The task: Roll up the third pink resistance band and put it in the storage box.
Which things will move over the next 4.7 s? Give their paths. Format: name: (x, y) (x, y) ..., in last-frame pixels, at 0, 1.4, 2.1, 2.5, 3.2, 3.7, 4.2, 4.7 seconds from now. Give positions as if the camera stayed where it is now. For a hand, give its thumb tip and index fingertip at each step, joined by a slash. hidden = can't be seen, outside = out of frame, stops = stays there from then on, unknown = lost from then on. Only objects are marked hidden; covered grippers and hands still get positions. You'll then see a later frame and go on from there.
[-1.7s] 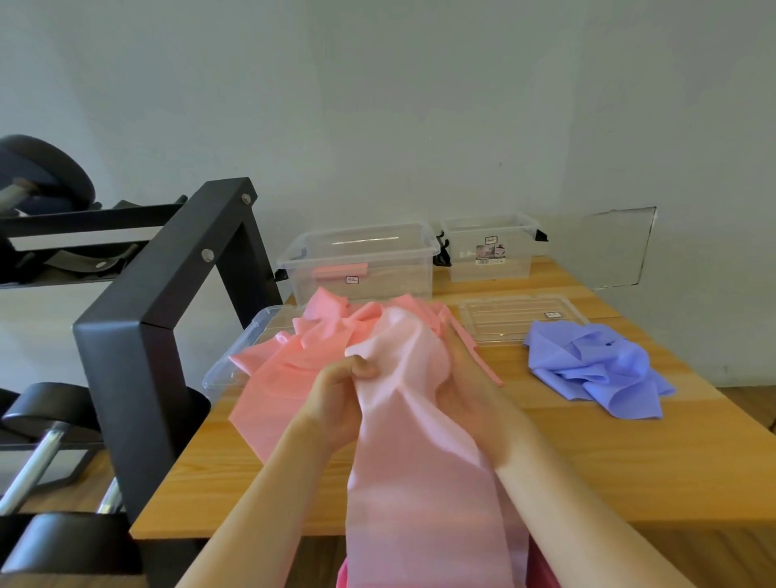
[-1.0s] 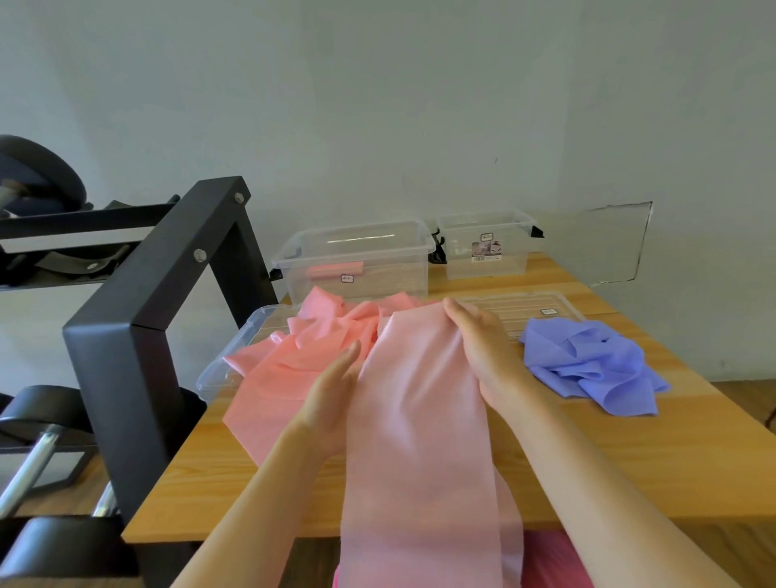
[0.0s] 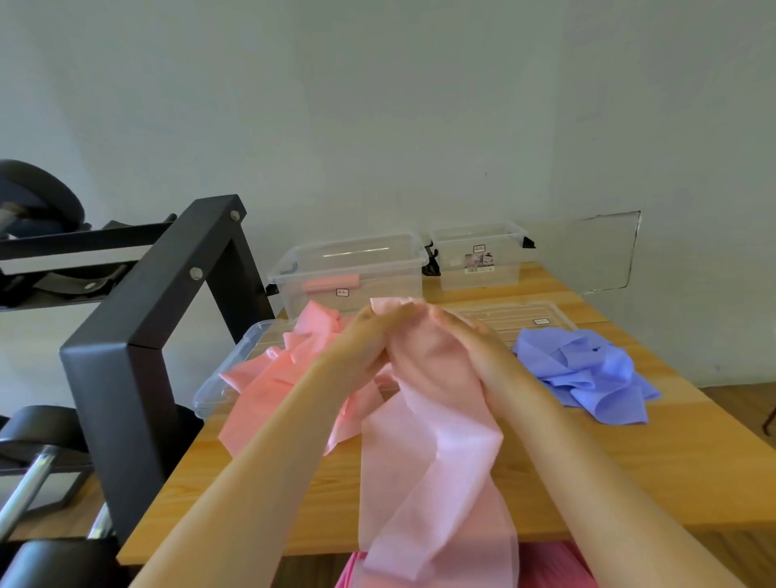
pink resistance band: (434, 449) (431, 444) (432, 426) (423, 430) (429, 427) (424, 419) (423, 422) (418, 434)
left hand: (419, 306)/(426, 318) (412, 316)/(413, 336) (398, 291)/(416, 295) (371, 299)/(411, 338) (390, 297)/(404, 301) (389, 315)/(401, 326) (390, 323)/(399, 335) (363, 343)/(377, 336)
right hand: (424, 312)/(412, 310) (462, 306)/(460, 317) (461, 279)/(417, 294) (473, 289)/(440, 289) (442, 307)/(430, 309) (444, 306)/(431, 309) (435, 325)/(430, 325) (447, 339)/(438, 334)

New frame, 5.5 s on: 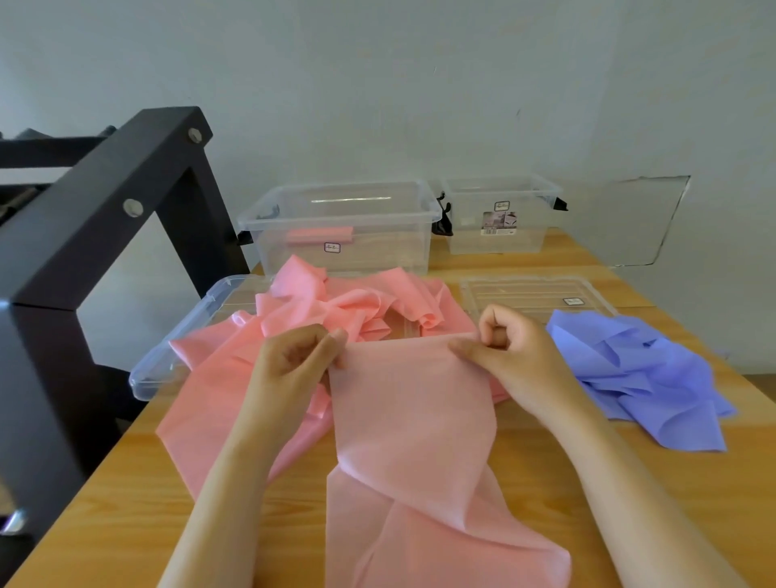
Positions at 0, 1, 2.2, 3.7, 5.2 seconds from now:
pink resistance band: (418, 467) (437, 471) (433, 474) (429, 473) (427, 479)
left hand: (351, 328)/(344, 372) (354, 356)/(365, 348) (353, 359)/(359, 361) (360, 359)/(344, 362) (359, 360)/(358, 363)
right hand: (448, 340)/(491, 346) (470, 331)/(465, 346) (466, 364)/(466, 353) (465, 350)/(459, 337) (467, 357)/(470, 355)

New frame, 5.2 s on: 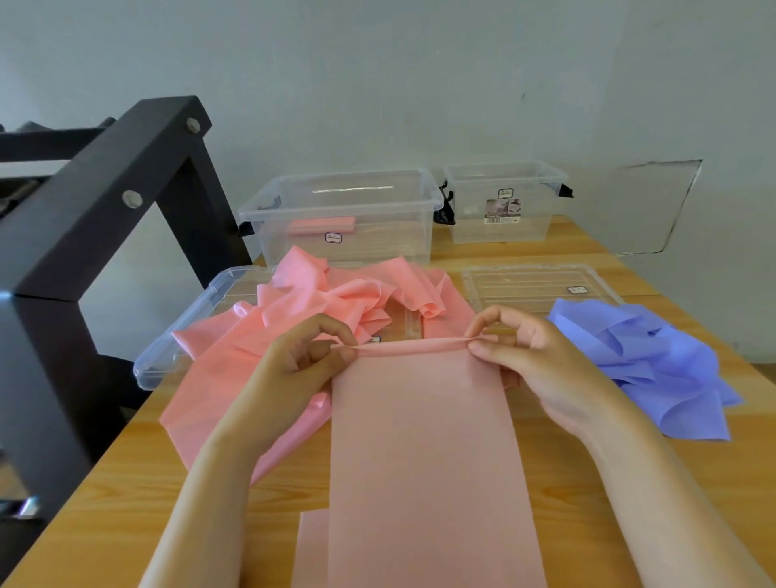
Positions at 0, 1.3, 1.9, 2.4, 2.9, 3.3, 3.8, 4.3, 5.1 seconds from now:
pink resistance band: (424, 467) (419, 472) (422, 469) (421, 466) (425, 467) (425, 470) (426, 471) (429, 474) (454, 244)
left hand: (356, 349)/(356, 352) (358, 374)/(357, 364) (360, 367)/(361, 355) (362, 360)/(366, 355) (367, 357)/(371, 357) (371, 364)/(370, 347) (369, 354)/(359, 361) (371, 358)/(369, 358) (372, 48)/(384, 29)
right hand: (466, 345)/(468, 343) (463, 367)/(458, 353) (459, 357)/(459, 352) (466, 351)/(463, 347) (461, 355)/(457, 355) (459, 359)/(455, 348) (462, 366)/(458, 356) (460, 340)/(451, 345) (494, 32)/(498, 12)

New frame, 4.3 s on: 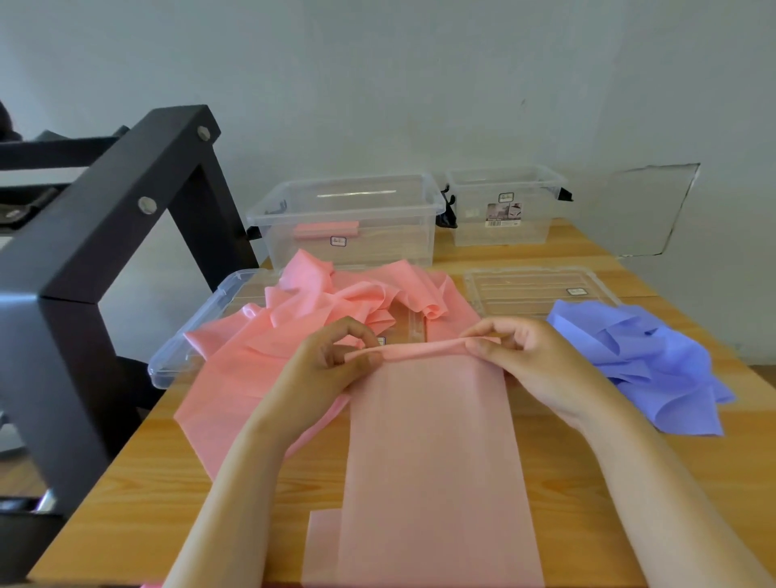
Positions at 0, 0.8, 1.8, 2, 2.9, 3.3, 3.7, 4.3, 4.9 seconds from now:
pink resistance band: (433, 467) (456, 248) (457, 392) (457, 397) (456, 405) (458, 421) (456, 431) (459, 441) (458, 440)
left hand: (377, 357)/(376, 357) (378, 64)/(390, 47) (397, 288)/(399, 285) (391, 285)/(399, 283) (399, 320)/(398, 298) (397, 316)/(397, 320) (402, 339)/(401, 330) (409, 354)/(408, 331) (402, 338)/(400, 335)
right hand: (462, 339)/(453, 344) (493, 49)/(496, 31) (491, 284)/(481, 280) (493, 292)/(485, 280) (487, 317)/(479, 303) (479, 325)/(481, 316) (484, 335)/(478, 325) (482, 342)/(475, 324) (481, 341)/(484, 328)

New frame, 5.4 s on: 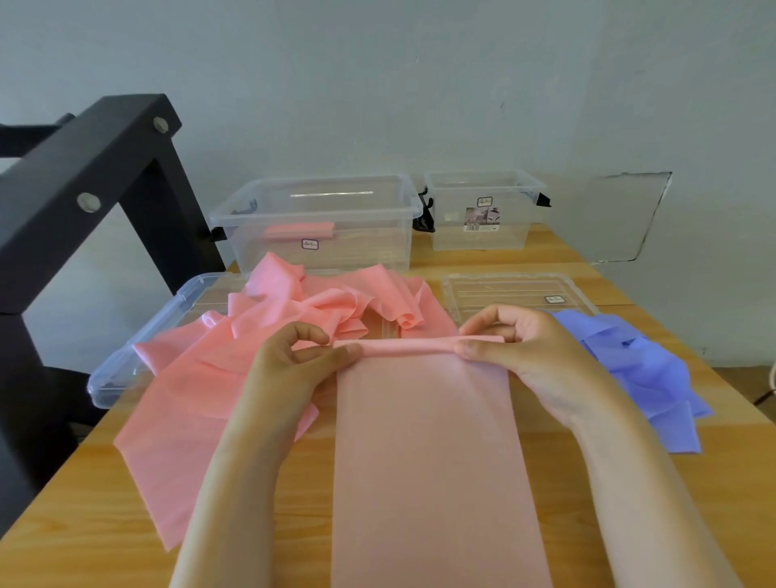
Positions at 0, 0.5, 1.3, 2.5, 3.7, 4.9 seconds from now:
pink resistance band: (430, 463) (433, 451) (426, 196) (414, 360) (418, 423) (411, 433)
left hand: (360, 348)/(335, 340) (356, 331)/(342, 330) outside (345, 243)/(346, 239) (355, 326)/(355, 326) (320, 313)/(341, 314)
right hand: (452, 346)/(459, 337) (457, 327)/(469, 314) outside (459, 240)/(454, 223) (460, 310)/(456, 307) (426, 339)/(426, 318)

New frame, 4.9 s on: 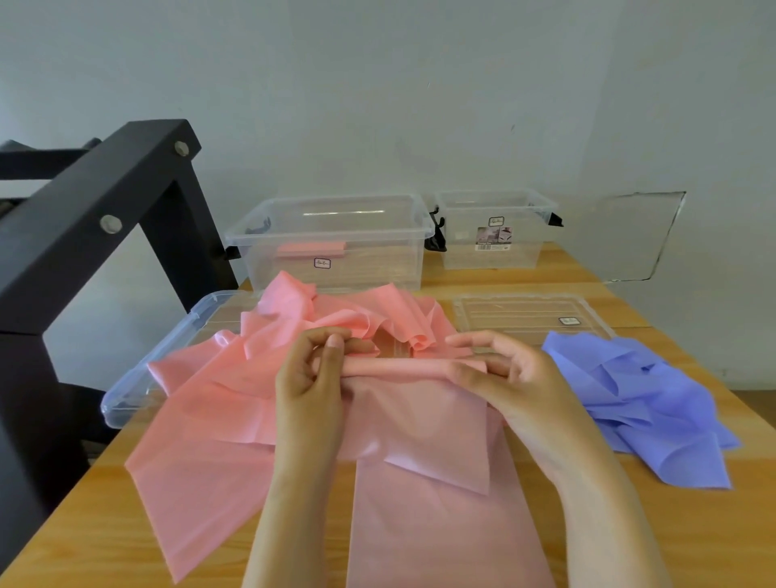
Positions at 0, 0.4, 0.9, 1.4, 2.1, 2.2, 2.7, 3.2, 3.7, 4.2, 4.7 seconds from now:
pink resistance band: (427, 463) (430, 463) (438, 460) (431, 462) (441, 471) (441, 473) (449, 466) (444, 460) (445, 462) (452, 469) (452, 470)
left hand: (335, 336)/(356, 338) (334, 334)/(357, 335) (391, 370)/(382, 346) (385, 367)/(371, 344) (382, 369)/(378, 358) (381, 362)/(376, 354) (383, 348)/(396, 351) (376, 355)/(371, 346) (382, 353)/(385, 381) (398, 369)/(395, 355) (418, 376)/(403, 368)
right hand: (442, 366)/(442, 343) (436, 376)/(443, 368) (464, 355)/(473, 347) (463, 365)/(474, 357) (465, 363)/(467, 353) (465, 364)/(466, 360) (480, 358)/(488, 338) (477, 352)/(487, 334) (483, 352)/(493, 329) (491, 379)/(496, 364) (495, 373)/(501, 357)

